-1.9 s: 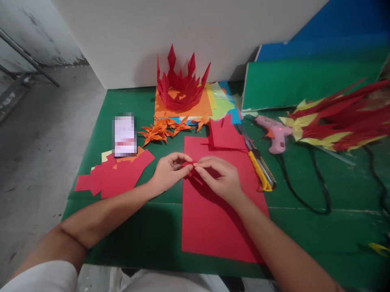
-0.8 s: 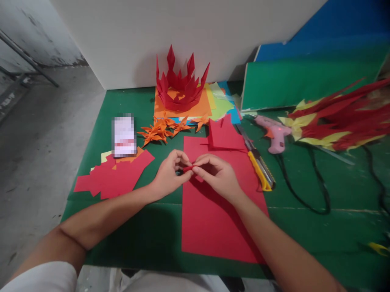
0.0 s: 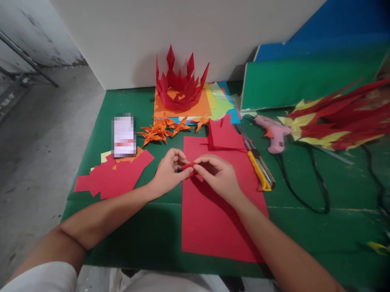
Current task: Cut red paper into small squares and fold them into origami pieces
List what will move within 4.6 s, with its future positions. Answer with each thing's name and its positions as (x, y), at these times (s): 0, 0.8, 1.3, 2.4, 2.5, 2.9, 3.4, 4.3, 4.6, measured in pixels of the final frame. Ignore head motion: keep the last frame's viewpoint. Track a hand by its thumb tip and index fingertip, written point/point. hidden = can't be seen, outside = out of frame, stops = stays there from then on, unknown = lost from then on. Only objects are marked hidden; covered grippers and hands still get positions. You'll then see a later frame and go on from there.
small red origami flower: (190, 166) (192, 165) (194, 165) (198, 175) (198, 175) (198, 176) (198, 177) stops
left hand: (195, 171)/(183, 159) (196, 166)/(182, 157) (195, 165)/(185, 159) (198, 171)/(195, 171) (198, 172)/(195, 171) (196, 172)/(195, 172) (197, 175)/(195, 173) (199, 177)/(192, 178) (198, 176)/(193, 176)
right hand: (195, 165)/(195, 165) (198, 166)/(192, 167) (198, 165)/(199, 163) (197, 172)/(200, 169) (198, 172)/(200, 169) (198, 172)/(199, 171) (199, 173)/(202, 175) (202, 177)/(204, 182) (201, 175)/(206, 179)

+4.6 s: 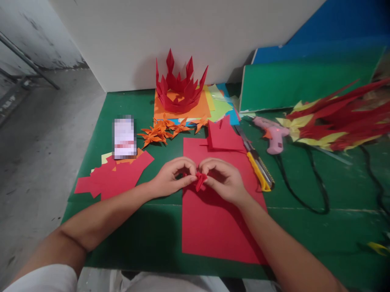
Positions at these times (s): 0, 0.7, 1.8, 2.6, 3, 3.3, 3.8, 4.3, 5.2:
small red origami flower: (200, 180) (198, 178) (197, 173) (198, 174) (195, 171) (195, 171) (195, 171) (189, 165) (189, 164)
left hand: (198, 177)/(192, 177) (198, 177)/(192, 177) (200, 174)/(193, 170) (200, 176)/(194, 173) (199, 171)/(191, 170) (200, 175)/(192, 170) (195, 172)/(190, 169) (187, 164)/(180, 162) (184, 168)/(182, 165)
right hand: (201, 176)/(205, 179) (198, 175)/(201, 175) (198, 170)/(201, 171) (197, 172)/(205, 174) (195, 170)/(203, 171) (193, 170)/(201, 170) (192, 171)/(201, 170) (189, 168)/(197, 172) (194, 169)/(192, 169)

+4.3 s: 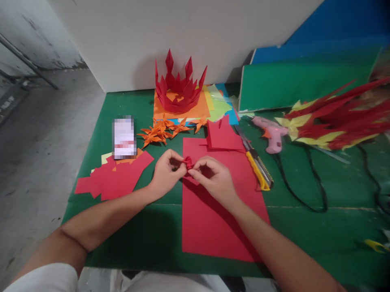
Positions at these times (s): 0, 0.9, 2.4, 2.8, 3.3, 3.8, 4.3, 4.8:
left hand: (187, 164)/(180, 161) (184, 168)/(182, 165) (193, 168)/(195, 159) (196, 168)/(194, 156) (197, 168)/(195, 159) (198, 172)/(194, 160) (190, 169)/(198, 169) (196, 169)/(194, 163)
right hand: (189, 168)/(197, 172) (194, 168)/(191, 168) (196, 164)/(197, 170) (205, 162)/(201, 164) (204, 167)/(197, 166) (200, 166)/(199, 170) (196, 169)/(198, 173) (203, 165)/(202, 170)

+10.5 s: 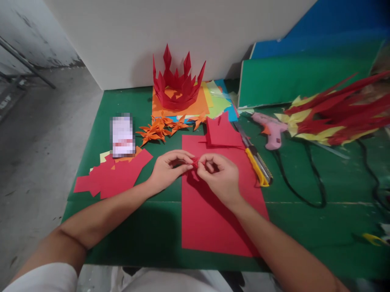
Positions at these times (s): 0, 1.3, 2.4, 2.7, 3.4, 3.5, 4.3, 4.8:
small red origami flower: (196, 163) (178, 144) (181, 140) stops
creased red paper square: (223, 134) (221, 134) (191, 163) (189, 165) (192, 166) (192, 167) (194, 163) (198, 162)
left hand: (195, 167)/(193, 165) (175, 151)/(175, 140) (185, 151)/(185, 151) (186, 151)/(184, 152) (193, 160)/(190, 167) (191, 159)/(190, 170) (189, 154)/(181, 158) (192, 159)/(184, 157)
right hand: (201, 165)/(200, 166) (220, 149)/(212, 143) (199, 163)/(191, 162) (210, 165)/(190, 162) (193, 168)/(197, 170) (192, 169)/(197, 169) (196, 167)/(198, 154) (194, 163)/(201, 173)

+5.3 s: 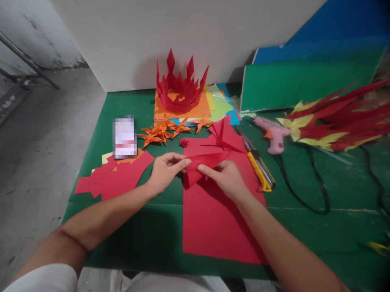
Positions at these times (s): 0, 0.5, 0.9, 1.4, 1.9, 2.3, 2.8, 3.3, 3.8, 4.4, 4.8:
creased red paper square: (201, 166) (201, 166) (201, 166) (201, 162) (201, 164) (201, 165) (196, 155) (196, 156) (200, 167) (199, 168) (198, 171)
left hand: (193, 159)/(186, 161) (193, 161)/(186, 160) (193, 161)/(185, 162) (193, 161)/(183, 164) (190, 168)/(187, 168) (185, 173)/(199, 163) (180, 163)/(186, 148) (179, 163)/(184, 147) (188, 176)/(201, 182) (195, 174)/(201, 175) (196, 177)/(204, 179)
right hand: (197, 166)/(196, 165) (197, 166)/(197, 167) (196, 166)/(200, 172) (202, 158)/(212, 171) (202, 160)/(209, 169) (204, 160)/(204, 166) (205, 160)/(209, 172) (218, 161)/(226, 174) (206, 165)/(214, 175) (201, 165)/(206, 173) (198, 168)/(205, 174)

